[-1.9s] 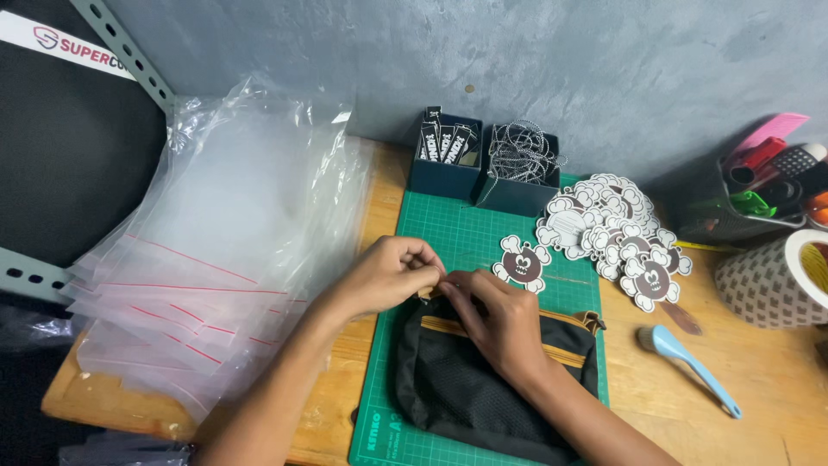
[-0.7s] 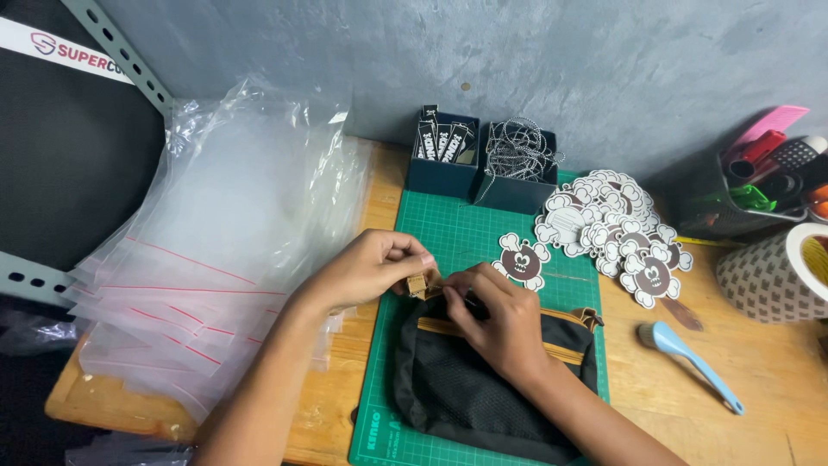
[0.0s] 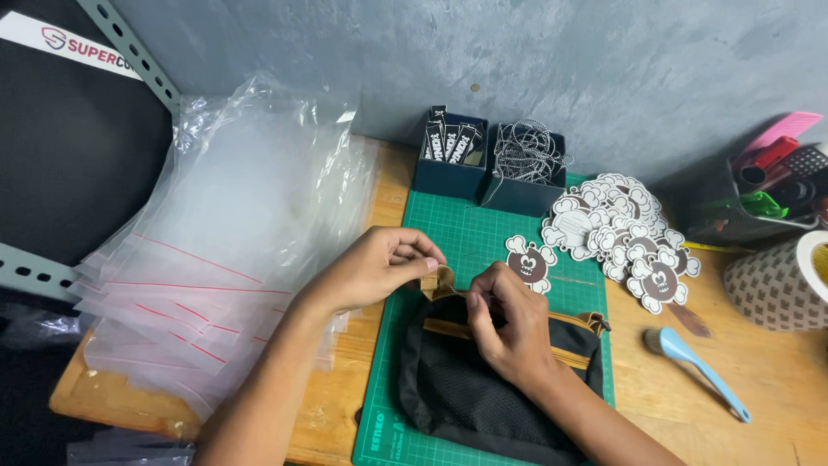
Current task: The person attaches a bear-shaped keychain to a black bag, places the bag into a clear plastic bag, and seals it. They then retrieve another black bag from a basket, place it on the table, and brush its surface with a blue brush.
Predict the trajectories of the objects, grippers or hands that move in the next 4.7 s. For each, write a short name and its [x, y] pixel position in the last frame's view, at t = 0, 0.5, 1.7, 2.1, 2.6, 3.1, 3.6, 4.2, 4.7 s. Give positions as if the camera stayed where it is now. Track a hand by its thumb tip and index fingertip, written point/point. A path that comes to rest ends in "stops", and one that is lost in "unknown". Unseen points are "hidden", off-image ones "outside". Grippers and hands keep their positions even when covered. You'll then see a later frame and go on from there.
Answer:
short metal ball chain: [453, 290] [449, 289] [444, 298] [447, 279] [439, 279] [411, 280] [420, 307] [470, 296] [488, 295]
left hand: [439, 264]/[447, 258] [441, 265]/[442, 265] [433, 267]/[448, 260] [438, 271]/[445, 261] [436, 269]/[439, 265] [405, 280]/[396, 287] [409, 328]/[385, 330] [459, 310]/[475, 284] [477, 297]/[485, 300]
right hand: [472, 291]/[472, 303] [464, 294]/[469, 302] [451, 309]/[460, 312] [465, 287]/[469, 292] [455, 285]/[455, 285] [452, 290]/[450, 287] [450, 293]/[451, 294] [488, 300]/[484, 294] [514, 290]/[512, 285]

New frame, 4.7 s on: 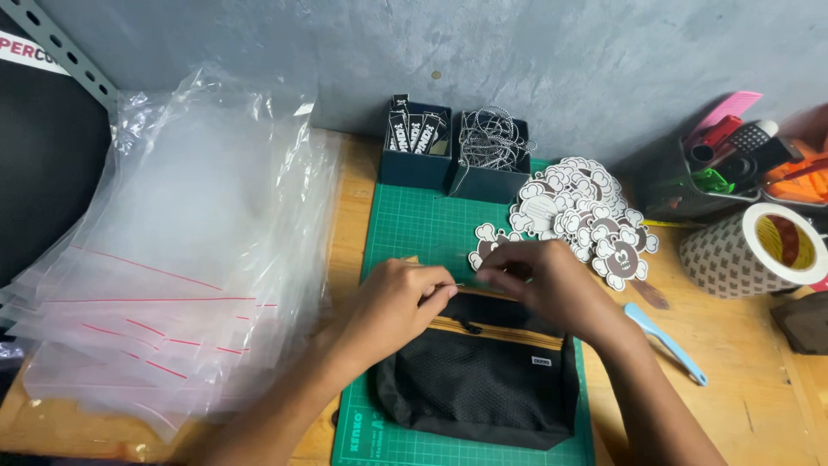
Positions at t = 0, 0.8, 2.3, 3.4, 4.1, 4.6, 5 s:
brown and white bear keychain: [495, 250] [498, 252] [468, 288] [461, 302] [440, 320] [436, 324] [424, 329]
short metal ball chain: [459, 286] [459, 274] [454, 271] [446, 274] [431, 290] [428, 291] [423, 290]
left hand: [448, 288]/[456, 291] [448, 274]/[459, 285] [447, 272]/[449, 286] [434, 273]/[439, 290] [417, 318]/[422, 303] [410, 331]/[403, 308] [379, 313]/[424, 278]
right hand: [484, 279]/[483, 274] [500, 245]/[498, 217] [463, 275]/[451, 251] [451, 280]/[450, 272] [449, 282]/[446, 279] [434, 292]/[436, 283] [435, 292]/[436, 287]

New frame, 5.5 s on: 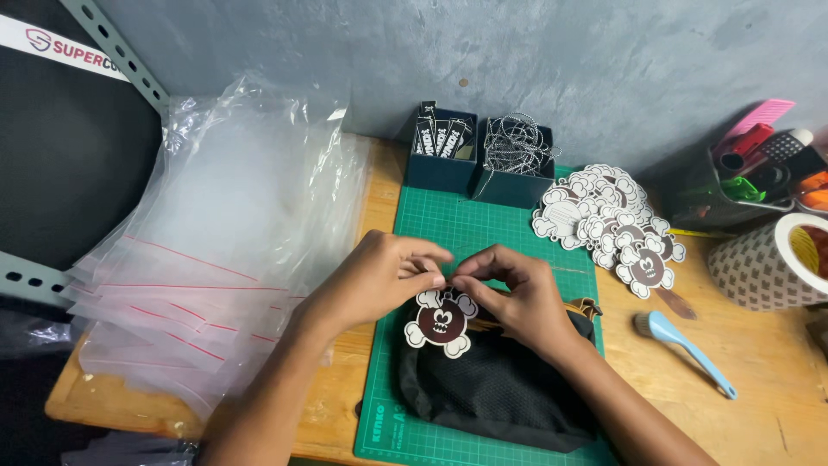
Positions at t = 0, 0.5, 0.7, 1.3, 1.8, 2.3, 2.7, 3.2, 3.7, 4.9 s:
brown and white bear keychain: [441, 321] [454, 322] [454, 322] [456, 308] [452, 300] [453, 304] [445, 318] [449, 315] [452, 313] [439, 303]
short metal ball chain: [448, 283] [442, 283] [442, 285] [466, 266] [464, 260] [464, 272] [456, 276] [455, 273] [457, 278] [444, 270]
left hand: [437, 280]/[452, 261] [450, 298]/[469, 213] [446, 300]/[470, 215] [463, 283]/[472, 255] [453, 257]/[457, 273] [465, 284]/[460, 272] [444, 331]/[457, 260] [451, 283]/[456, 262] [449, 275]/[444, 282] [437, 265]/[431, 271]
right hand: [458, 282]/[457, 270] [449, 286]/[444, 278] [450, 288]/[440, 278] [475, 262]/[473, 263] [501, 240]/[489, 233] [469, 269]/[468, 267] [464, 280]/[462, 276] [463, 268]/[460, 267] [457, 268]/[457, 266] [448, 271]/[452, 269]

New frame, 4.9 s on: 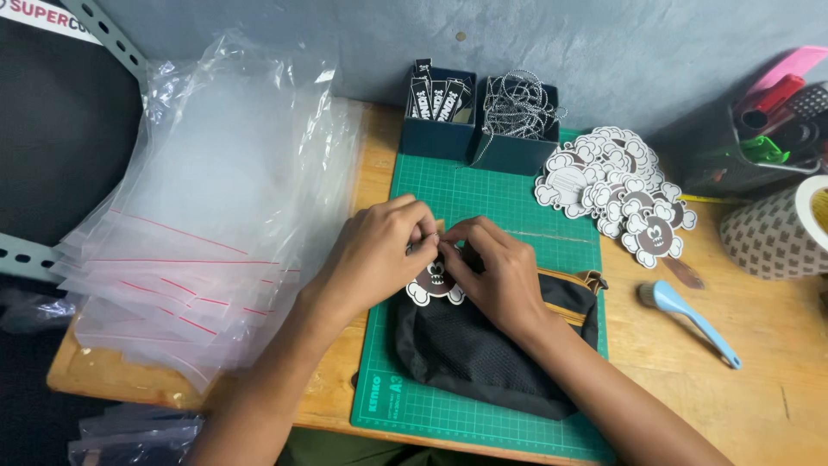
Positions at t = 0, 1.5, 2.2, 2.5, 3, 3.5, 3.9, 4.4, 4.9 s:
brown and white bear keychain: [435, 276] [449, 249] stops
short metal ball chain: [440, 242] [439, 220] stops
left hand: [432, 237]/[426, 243] [432, 221]/[440, 221] [433, 223]/[439, 219] [434, 224]/[440, 223] [432, 220]/[437, 218] [433, 223]/[440, 218] [431, 225]/[437, 215] [430, 220]/[433, 215] [434, 219]/[432, 221]
right hand: [444, 243]/[448, 241] [445, 220]/[447, 219] [444, 223]/[448, 217] [439, 227]/[445, 219] [440, 222]/[442, 218] [446, 223]/[446, 219] [448, 221]/[448, 217] [447, 218]/[443, 214] [449, 215]/[447, 220]

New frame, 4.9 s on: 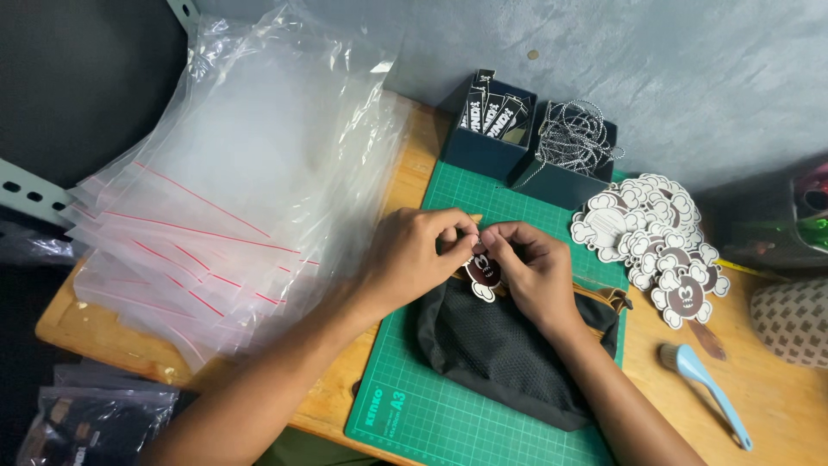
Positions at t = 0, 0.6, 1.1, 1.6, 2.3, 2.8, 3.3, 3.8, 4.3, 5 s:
right hand: [485, 234]/[482, 239] [470, 245]/[472, 237] [483, 240]/[486, 235] [484, 240]/[486, 232] [499, 231]/[495, 228] [481, 240]/[483, 226] [499, 231]/[488, 228] [497, 230]/[492, 237] [517, 101]/[515, 96] [517, 92]/[519, 106]

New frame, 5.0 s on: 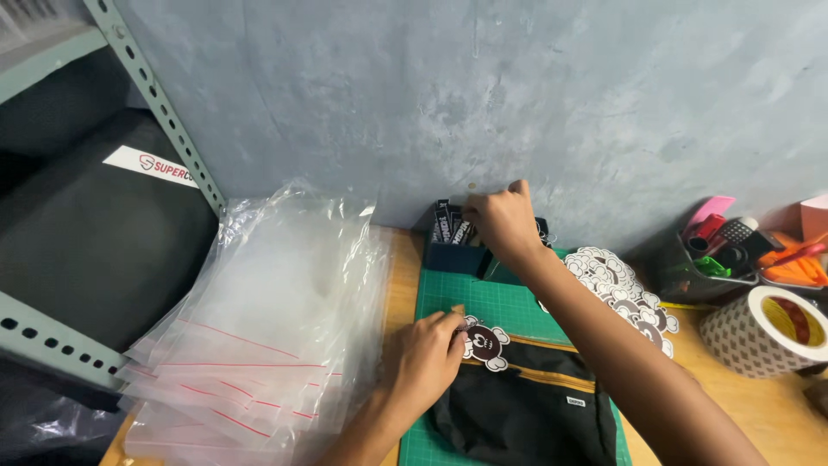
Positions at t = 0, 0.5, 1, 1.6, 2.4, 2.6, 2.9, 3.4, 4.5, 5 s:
brown and white bear keychain: [483, 343] [482, 342] [488, 342] [483, 341] [480, 340] [480, 340] [480, 340] [480, 340] [480, 340] [480, 365]
black label with white lettering: [463, 229] [474, 216] [574, 335] [545, 368] [528, 363] [530, 371] hidden hidden hidden [525, 370]
clear zip plastic bag: hidden hidden hidden [335, 313] [304, 325] [309, 328] [377, 356] [425, 328] [399, 308] [395, 306]
left hand: [464, 333]/[464, 323] [465, 334]/[465, 331] [512, 355]/[508, 354] [483, 333]/[481, 335] [283, 348]/[284, 360] [318, 330]/[316, 331] [447, 311]/[441, 302] [513, 359]/[481, 367] [428, 307]/[430, 296] [430, 308]/[433, 300]
right hand: [469, 211]/[472, 220] [495, 204]/[494, 210] [606, 336]/[601, 347] [570, 362]/[570, 359] [556, 356]/[550, 354] [552, 373]/[548, 369] [494, 380]/[486, 374] [503, 353]/[491, 357] [490, 380]/[489, 325] [479, 402]/[496, 353]

